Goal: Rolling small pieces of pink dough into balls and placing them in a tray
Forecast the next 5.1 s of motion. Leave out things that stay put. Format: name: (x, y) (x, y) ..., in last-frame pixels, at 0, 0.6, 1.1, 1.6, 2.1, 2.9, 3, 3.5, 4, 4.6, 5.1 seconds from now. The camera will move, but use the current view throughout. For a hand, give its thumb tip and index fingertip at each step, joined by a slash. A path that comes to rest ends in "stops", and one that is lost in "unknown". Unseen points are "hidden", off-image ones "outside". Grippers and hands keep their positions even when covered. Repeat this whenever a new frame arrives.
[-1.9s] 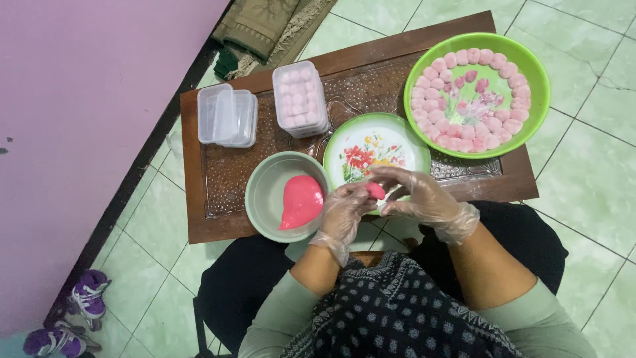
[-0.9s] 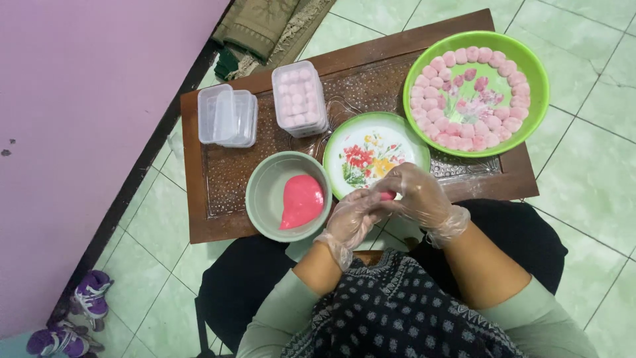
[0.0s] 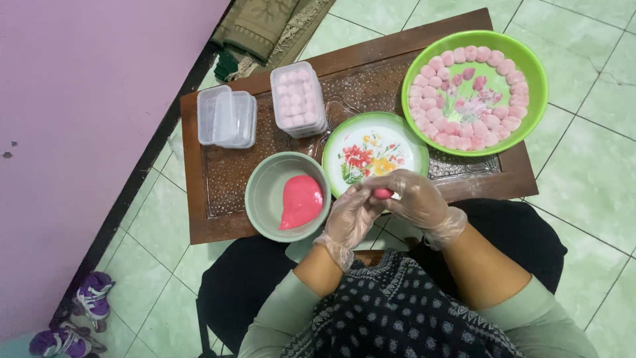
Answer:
small pink dough ball: (383, 193) (352, 210) (353, 206) (354, 203) (354, 199) (360, 200) (359, 195) (331, 204) hidden hidden (356, 198)
left hand: (375, 189)/(370, 185) (314, 159)/(365, 155) (316, 172)/(353, 147) (286, 167)/(326, 133) (307, 175)/(353, 151) (326, 205)/(345, 173) (321, 185)/(356, 169) (284, 173)/(323, 142) (365, 172)/(353, 169) (289, 174)/(325, 147) (335, 172)/(365, 167)
right hand: (368, 206)/(365, 183) (345, 220)/(337, 192) (349, 250)/(334, 188) (347, 269)/(329, 204) (349, 238)/(349, 177) (348, 220)/(345, 170) (349, 220)/(351, 168) (344, 263)/(334, 198) (350, 221)/(333, 187) (342, 235)/(327, 198) (349, 218)/(344, 175)

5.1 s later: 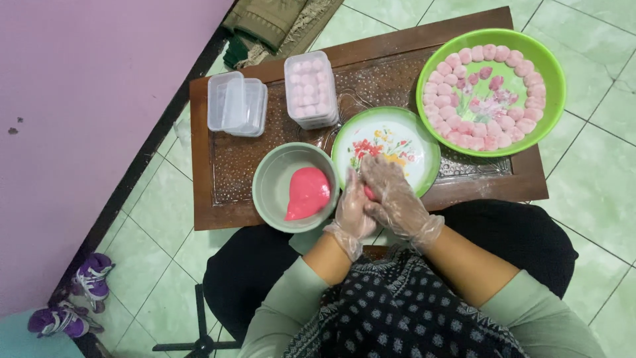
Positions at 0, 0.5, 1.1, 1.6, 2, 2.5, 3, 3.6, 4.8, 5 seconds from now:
small pink dough ball: (370, 192) (340, 200) (367, 197) (382, 196) (381, 196) (383, 195) (386, 194) (379, 194) stops
left hand: (351, 165)/(382, 162) (304, 164)/(332, 142) (294, 179)/(309, 168) (262, 184)/(274, 177) (268, 187)/(279, 180) stops
right hand: (362, 212)/(359, 168) (343, 257)/(337, 197) (397, 171)/(397, 167) (386, 197)/(383, 190) (377, 197)/(395, 181) (386, 197)/(385, 191) (391, 186)/(388, 184) (376, 196)/(377, 193) (369, 200)/(372, 193) (371, 201)/(376, 196)

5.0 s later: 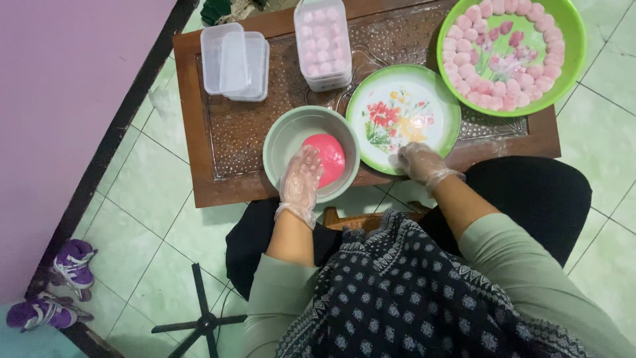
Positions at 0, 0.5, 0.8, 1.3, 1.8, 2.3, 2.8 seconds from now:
small pink dough ball: (405, 156) (406, 156) (407, 156) (408, 157) (415, 149) (428, 136) (420, 140)
left hand: (300, 152)/(307, 145) (300, 153)/(307, 146) (300, 153)/(307, 147) (299, 152)/(307, 146) (300, 153)/(306, 146) (297, 157)/(305, 148) (283, 163)/(290, 154)
right hand: (398, 164)/(401, 159) (403, 163)/(405, 160) (412, 156)/(407, 152) (405, 156)/(405, 150) (420, 151)/(415, 143) (431, 133)/(422, 126) (421, 142)/(415, 138)

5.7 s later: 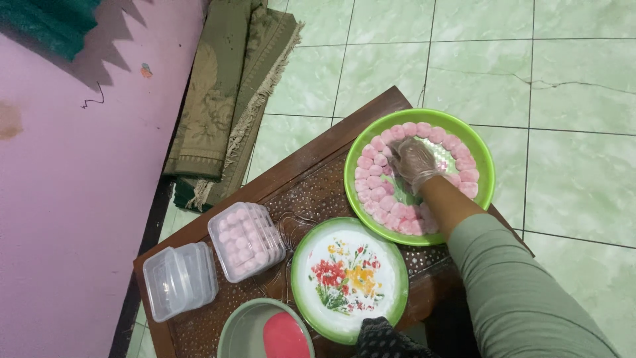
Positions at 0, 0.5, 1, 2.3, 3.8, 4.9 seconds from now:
large pink dough lump: (285, 337) (285, 337) (285, 337) outside outside outside
right hand: (391, 157)/(394, 150) (394, 163)/(393, 156) (337, 322)/(343, 320) outside outside outside

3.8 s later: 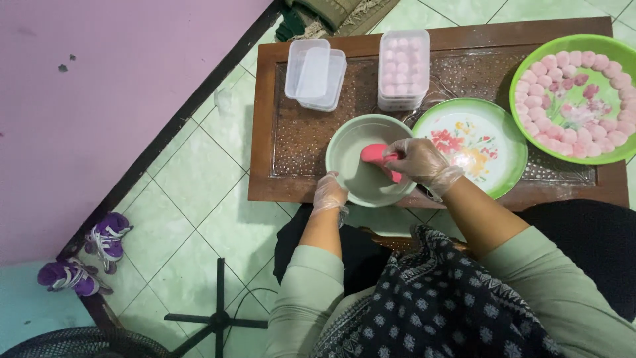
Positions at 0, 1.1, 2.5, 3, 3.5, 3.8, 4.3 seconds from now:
small pink dough piece: hidden hidden (386, 176) (387, 173) (388, 174) (398, 184) (450, 176)
left hand: (348, 188)/(339, 172) (383, 176)/(383, 174) (378, 177)/(376, 181) (374, 176)/(377, 174) (377, 177)/(379, 175) (384, 175)/(380, 181) (439, 165)/(445, 159)
right hand: (388, 166)/(387, 156) (380, 163)/(379, 154) (382, 189)/(375, 172) (379, 177)/(383, 171) (378, 178)/(381, 172) (390, 196)/(388, 192) (444, 181)/(437, 146)

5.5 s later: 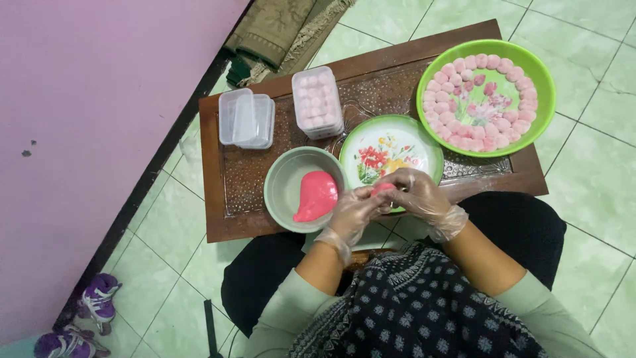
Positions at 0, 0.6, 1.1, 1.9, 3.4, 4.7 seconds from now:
small pink dough piece: (384, 189) (376, 194) (376, 194) (377, 188) (370, 201) (357, 190)
left hand: (387, 188)/(385, 188) (377, 191)/(375, 191) (362, 191)/(362, 193) (367, 194)/(373, 187) (368, 198)/(368, 199) (352, 186)/(360, 187)
right hand: (380, 193)/(377, 183) (367, 197)/(368, 189) (385, 186)/(379, 180) (378, 180)/(392, 184) (366, 205)/(364, 195) (368, 206)/(369, 169)

